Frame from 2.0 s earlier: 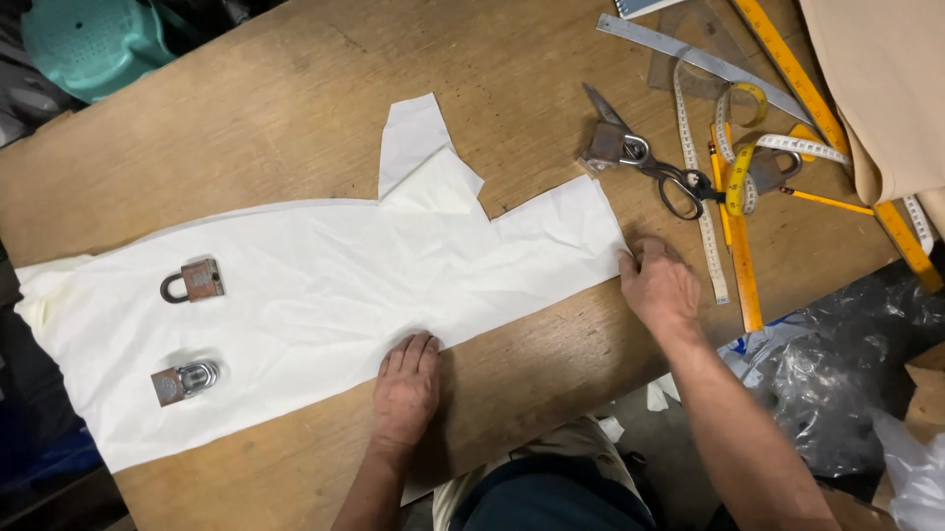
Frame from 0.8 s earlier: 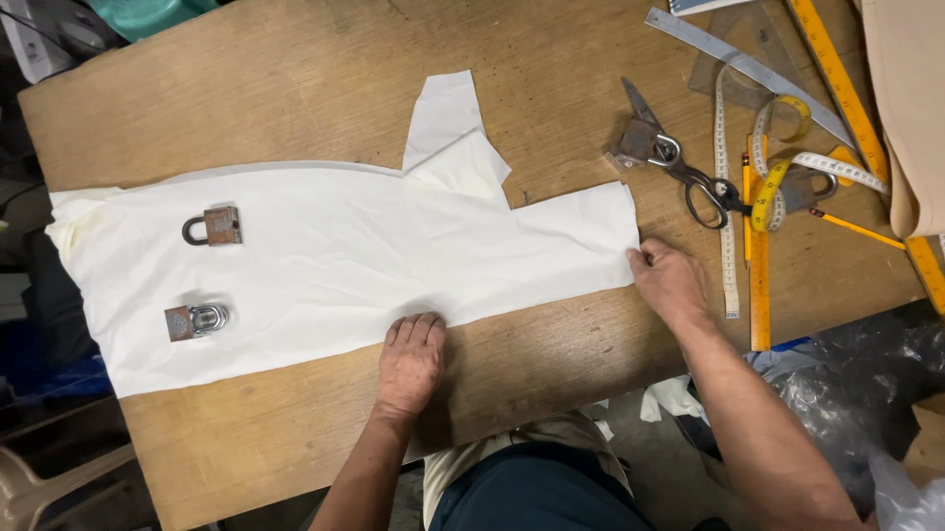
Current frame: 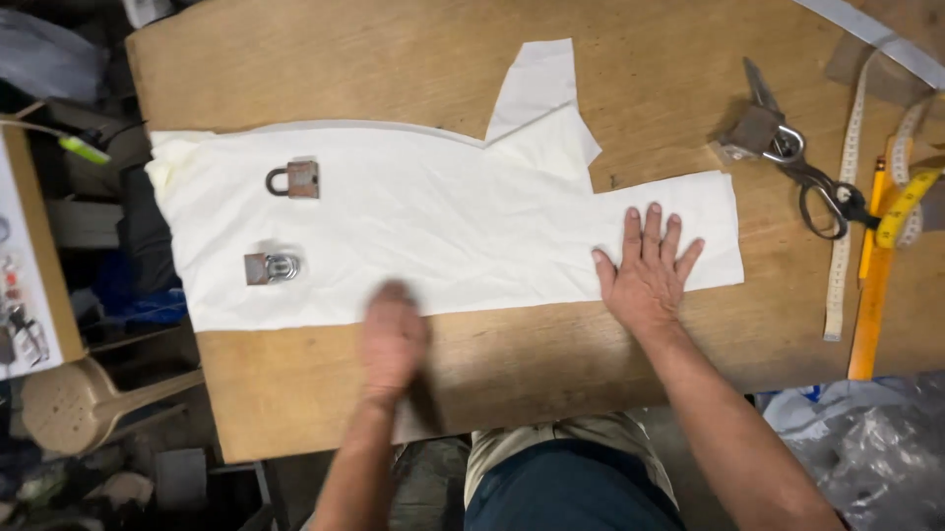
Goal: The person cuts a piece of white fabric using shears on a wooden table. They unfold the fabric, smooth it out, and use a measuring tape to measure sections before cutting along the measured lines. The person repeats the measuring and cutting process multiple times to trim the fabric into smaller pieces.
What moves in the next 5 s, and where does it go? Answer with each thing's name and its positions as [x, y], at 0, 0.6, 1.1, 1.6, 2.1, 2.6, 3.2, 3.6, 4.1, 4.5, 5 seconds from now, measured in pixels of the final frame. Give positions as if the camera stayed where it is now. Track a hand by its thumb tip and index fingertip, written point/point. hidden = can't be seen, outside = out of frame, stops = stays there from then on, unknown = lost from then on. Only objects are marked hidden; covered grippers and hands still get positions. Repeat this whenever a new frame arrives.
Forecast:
large white fabric: [421, 221] [398, 224] [398, 249] [407, 252] [451, 244] [466, 235] [459, 240] [450, 237] [458, 234] stops
yellow and white measuring tape: [890, 214] [890, 214] [890, 214] [890, 214] [890, 214] [890, 214] [890, 214] [890, 214] [927, 134] [936, 138] outside
left hand: [412, 309]/[404, 294] [252, 308]/[210, 306] [265, 350]/[216, 346] [468, 330]/[466, 302] [603, 301]/[601, 277] [610, 304]/[604, 278] [608, 313]/[603, 286] [599, 318]/[604, 290] [642, 341]/[645, 322] [655, 339]/[656, 317] outside
right hand: [597, 257]/[634, 215] [590, 258]/[627, 213] [593, 261]/[626, 214] [735, 257]/[754, 250] [737, 242]/[752, 244] [725, 205]/[728, 212] [719, 190]/[738, 204] [744, 217]/[746, 229] [865, 157]/[876, 167] outside outside

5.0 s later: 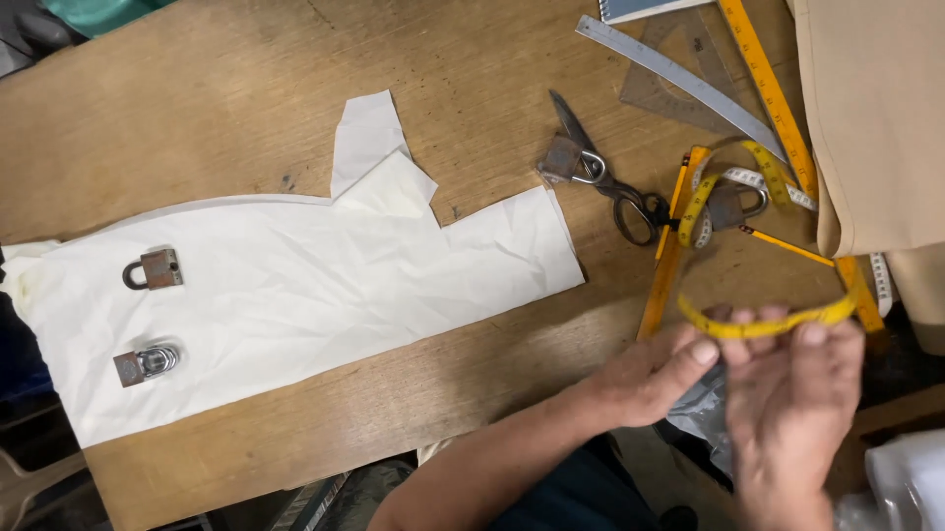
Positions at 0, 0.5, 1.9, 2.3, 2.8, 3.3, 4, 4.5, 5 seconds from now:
yellow and white measuring tape: [768, 324] [660, 335] [585, 359] [587, 360] [584, 355] [580, 346] [569, 360] [544, 343] [536, 288]
left hand: [704, 347]/[737, 316] [562, 329]/[580, 336] [569, 334]/[579, 352] [570, 334]/[576, 355] [569, 336]/[577, 354] [571, 337]/[576, 353] [541, 368]/[548, 351] [393, 330]/[386, 327] [373, 348]/[372, 343]
right hand: [801, 331]/[810, 318] [645, 387]/[637, 377] [550, 262]/[540, 235] [549, 262]/[538, 233] [549, 261]/[538, 234] [554, 266]/[542, 236] [564, 342]/[557, 341] [592, 352]/[573, 352] [593, 279]/[597, 282]

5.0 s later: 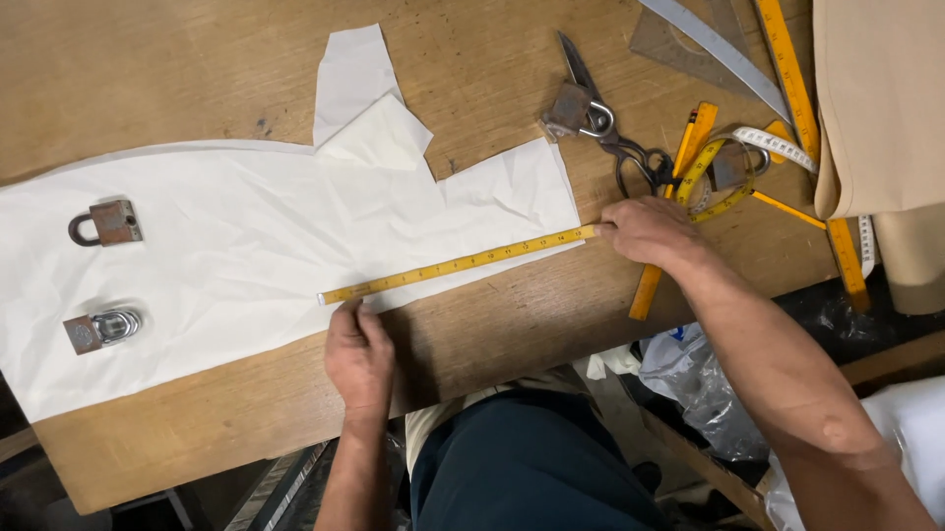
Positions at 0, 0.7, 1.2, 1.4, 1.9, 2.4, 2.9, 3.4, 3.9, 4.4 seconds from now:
yellow and white measuring tape: [539, 245] [535, 247] [534, 247] [540, 244] [543, 243] [574, 240] [574, 240] [454, 273] [465, 269] [473, 270]
black-handled metal shears: [613, 143] [613, 143] [613, 143] [620, 133] [654, 74] [530, 246] [329, 387] [291, 425] [290, 397] [286, 379]
left hand: [365, 307]/[364, 302] [372, 324]/[346, 297] [377, 327]/[343, 296] [372, 328]/[343, 299] [364, 324]/[339, 297] [375, 338]/[362, 322] [392, 439]/[380, 450] [297, 496]/[307, 489] [288, 465]/[306, 458] [291, 438]/[304, 438]
right hand: [598, 235]/[599, 239] [625, 227]/[624, 231] [616, 229]/[634, 206] [623, 182]/[639, 171] [653, 102]/[662, 97] [511, 266]/[516, 257] [332, 376]/[332, 368] [328, 339]/[309, 316] [331, 341]/[321, 314] [336, 346]/[329, 318]

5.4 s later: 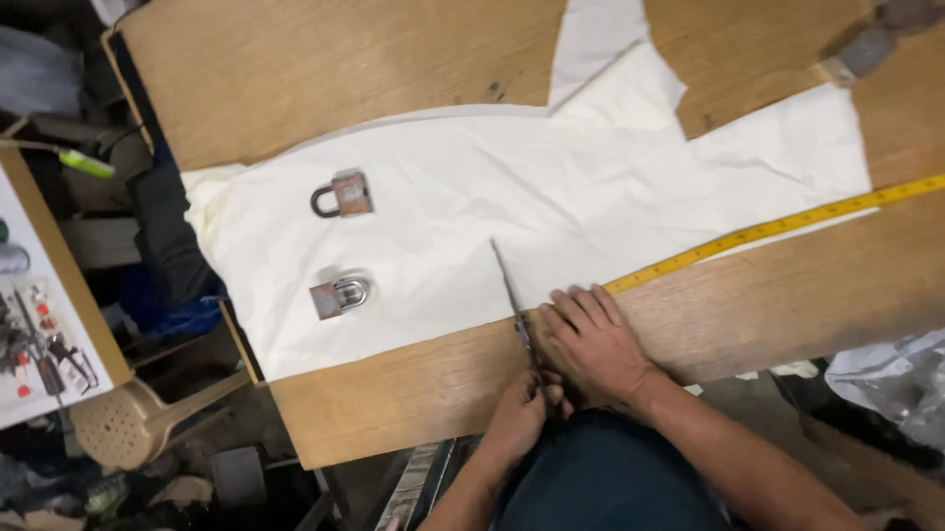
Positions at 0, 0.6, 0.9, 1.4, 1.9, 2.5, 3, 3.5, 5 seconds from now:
yellow and white measuring tape: [768, 230] [764, 225] [833, 205] [753, 225] [776, 214] [790, 212] [842, 232] [781, 259] outside
black-handled metal shears: [520, 322] [517, 323] [465, 319] [432, 264] [451, 249] [486, 232] [519, 217] [564, 201] [707, 149]
left hand: [559, 388]/[559, 386] [551, 383]/[549, 386] [459, 377]/[466, 376] [373, 297]/[392, 302] [392, 277]/[406, 288] [437, 261]/[442, 270] [474, 242]/[478, 254] [531, 227]/[527, 240] [683, 170]/[673, 180]
right hand: [551, 336]/[544, 310] [548, 337]/[541, 305] [544, 338]/[541, 304] [540, 339]/[539, 301] [593, 290]/[617, 254] [776, 196]/[841, 170] [869, 204]/[927, 180] [796, 199]/[874, 162] [811, 195]/[899, 159]

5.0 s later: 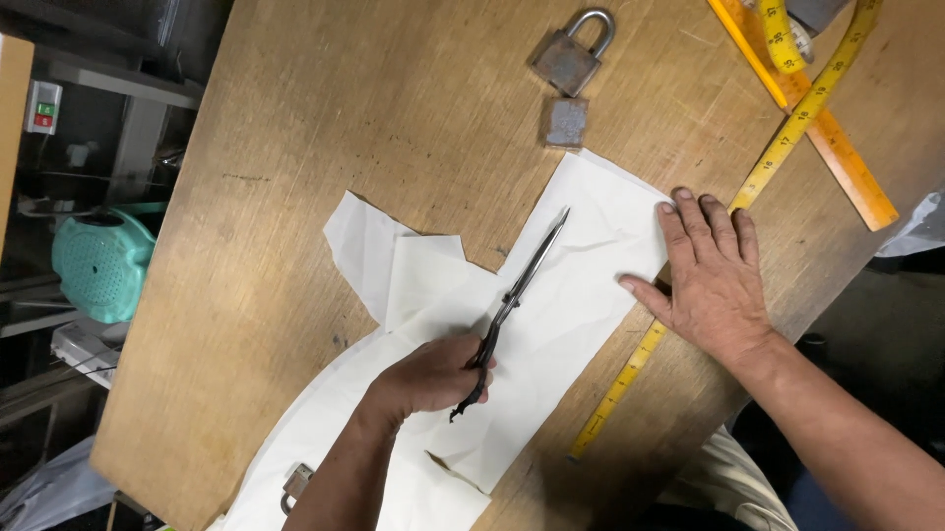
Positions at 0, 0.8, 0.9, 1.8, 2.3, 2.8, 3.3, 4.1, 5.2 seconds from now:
white fabric strip: hidden hidden hidden [574, 301] [574, 342] [516, 389] [523, 409] outside hidden
yellow and white measuring tape: [753, 184] [774, 158] [775, 157] [734, 241] stops
black-handled metal shears: [511, 299] [548, 245] [550, 239] [359, 329] stops
left hand: [483, 372]/[488, 374] [534, 329]/[529, 334] [532, 324]/[526, 329] [399, 435]/[387, 444] [507, 448]/[491, 426] [523, 434]/[508, 404] [495, 454]/[451, 440] [823, 514]/[796, 462] outside
right hand: [621, 282]/[666, 206] [628, 278]/[671, 201] [630, 275]/[674, 198] [669, 203]/[687, 174] [698, 251]/[702, 252] [536, 449]/[523, 411] [560, 388]/[579, 343] outside outside

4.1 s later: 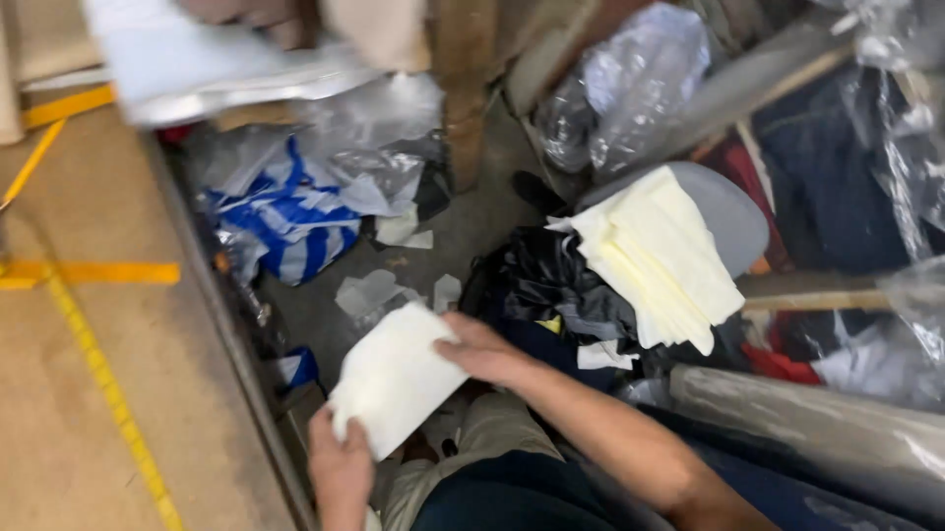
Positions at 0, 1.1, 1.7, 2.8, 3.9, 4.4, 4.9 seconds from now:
black-handled metal shears: outside outside outside outside outside [80, 462] [87, 461]
left hand: [349, 424]/[328, 410] outside outside outside outside [124, 480]/[142, 473] outside
right hand: [435, 345]/[430, 334] [447, 265]/[440, 237] outside outside outside outside outside

